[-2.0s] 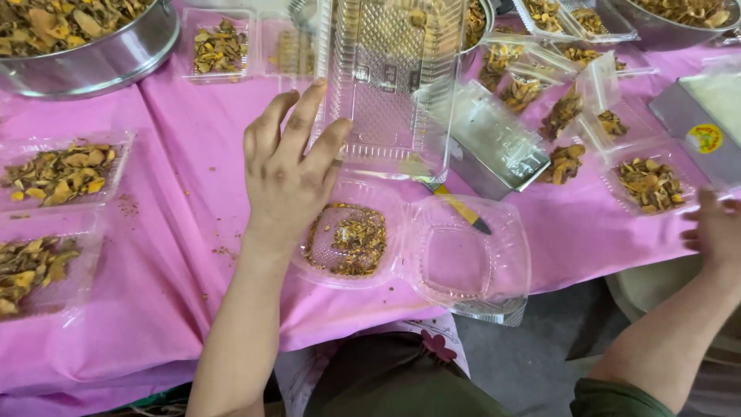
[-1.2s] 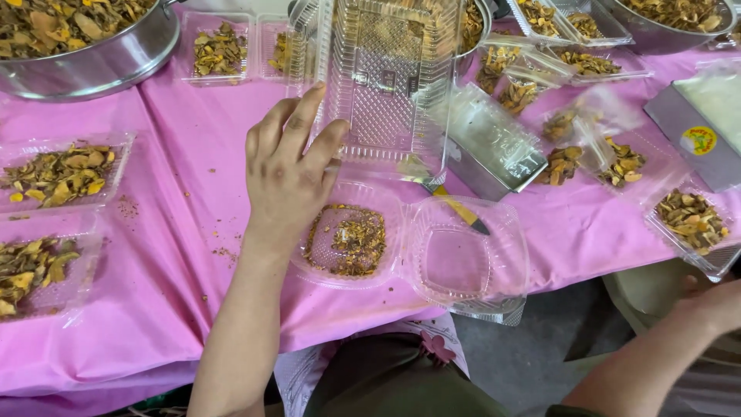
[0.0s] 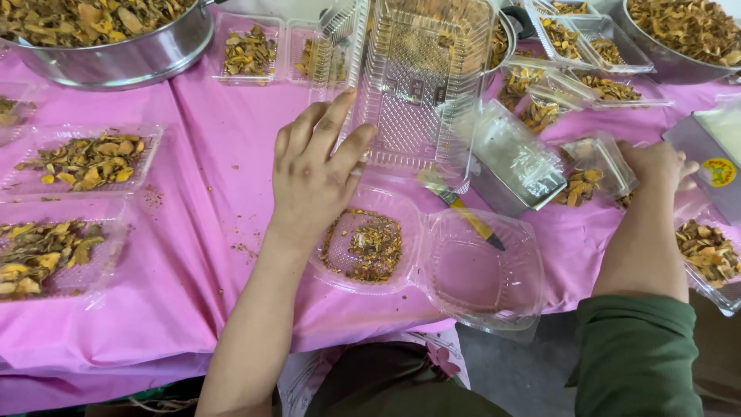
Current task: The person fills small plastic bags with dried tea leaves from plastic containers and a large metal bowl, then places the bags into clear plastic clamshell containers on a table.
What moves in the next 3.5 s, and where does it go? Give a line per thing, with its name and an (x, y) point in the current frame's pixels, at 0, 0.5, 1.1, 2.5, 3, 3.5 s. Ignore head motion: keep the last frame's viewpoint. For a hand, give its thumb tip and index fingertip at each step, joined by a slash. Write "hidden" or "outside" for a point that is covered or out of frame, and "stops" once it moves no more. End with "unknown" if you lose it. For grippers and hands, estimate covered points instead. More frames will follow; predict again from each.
small zip bag of dried tea: (591, 152) (595, 132) (568, 104) (544, 108) stops
small zip bag of dried tea: (585, 184) (585, 184) (585, 184) (574, 129) stops
left hand: (347, 150)/(367, 128) (343, 149)/(363, 127) (349, 146)/(361, 124) (355, 143)/(367, 128) (362, 147)/(368, 129) (358, 148)/(367, 131)
right hand: (617, 141)/(662, 154) (650, 126)/(647, 122) (645, 97)/(633, 82) (607, 112)/(618, 134) unknown

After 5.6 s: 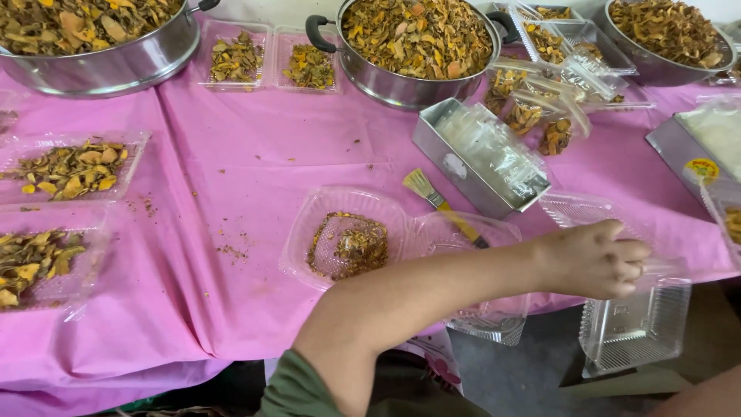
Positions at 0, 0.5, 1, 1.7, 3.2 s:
empty clear rectangular clamshell: (619, 278) (625, 234) (608, 224) hidden hidden
clear rectangular clamshell with dried tea pieces: hidden hidden (607, 91) (412, 179) (369, 209)
rounded clear clamshell with tea crumbs: (408, 253) (408, 253) (407, 256) (254, 205) (231, 187)
left hand: (622, 258)/(604, 275) (621, 236)/(625, 228) (398, 195)/(417, 180) (194, 183)/(208, 164) (191, 215)/(196, 186)

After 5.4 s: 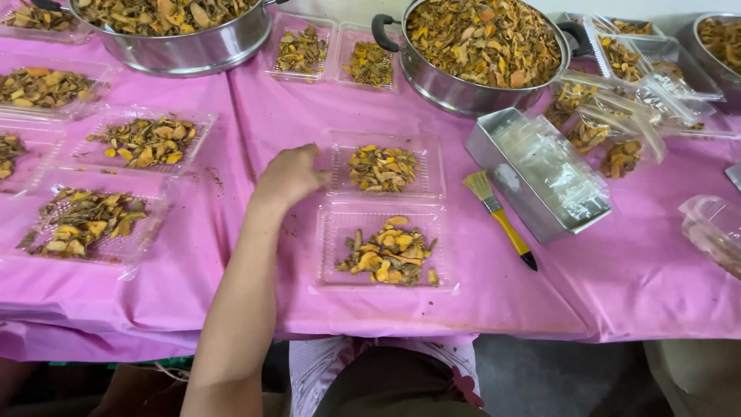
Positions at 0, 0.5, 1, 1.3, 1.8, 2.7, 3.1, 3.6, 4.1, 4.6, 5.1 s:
clear rectangular clamshell with dried tea pieces: (383, 206) (360, 204) (357, 205) (357, 205) (357, 205) (387, 204) (381, 203) stops
yellow-handled brush: (500, 218) (500, 218) (500, 218) (500, 218) (483, 212) (461, 136) (431, 166) (391, 161) (378, 152) (384, 167) (416, 135)
left hand: (333, 179)/(320, 159) (306, 177)/(293, 161) (292, 180)/(287, 171) (311, 184)/(297, 165) (311, 185)/(291, 160) (337, 197)/(320, 156) (342, 198)/(317, 151) (334, 196)/(313, 154) stops

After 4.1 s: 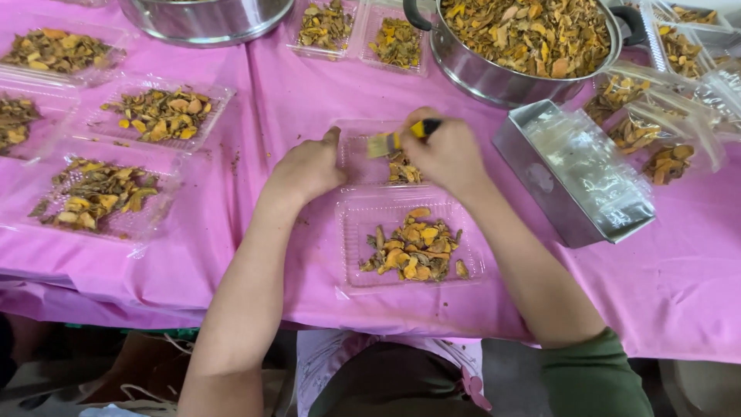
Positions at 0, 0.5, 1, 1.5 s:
yellow-handled brush: (403, 138) (409, 155) (447, 123) (529, 140)
left hand: (348, 182)/(332, 135) (346, 181)/(330, 135) (348, 181)/(329, 137) (382, 156)/(384, 163)
right hand: (402, 138)/(402, 129) (408, 155)/(403, 143) (436, 128)/(435, 120) (539, 127)/(538, 130)

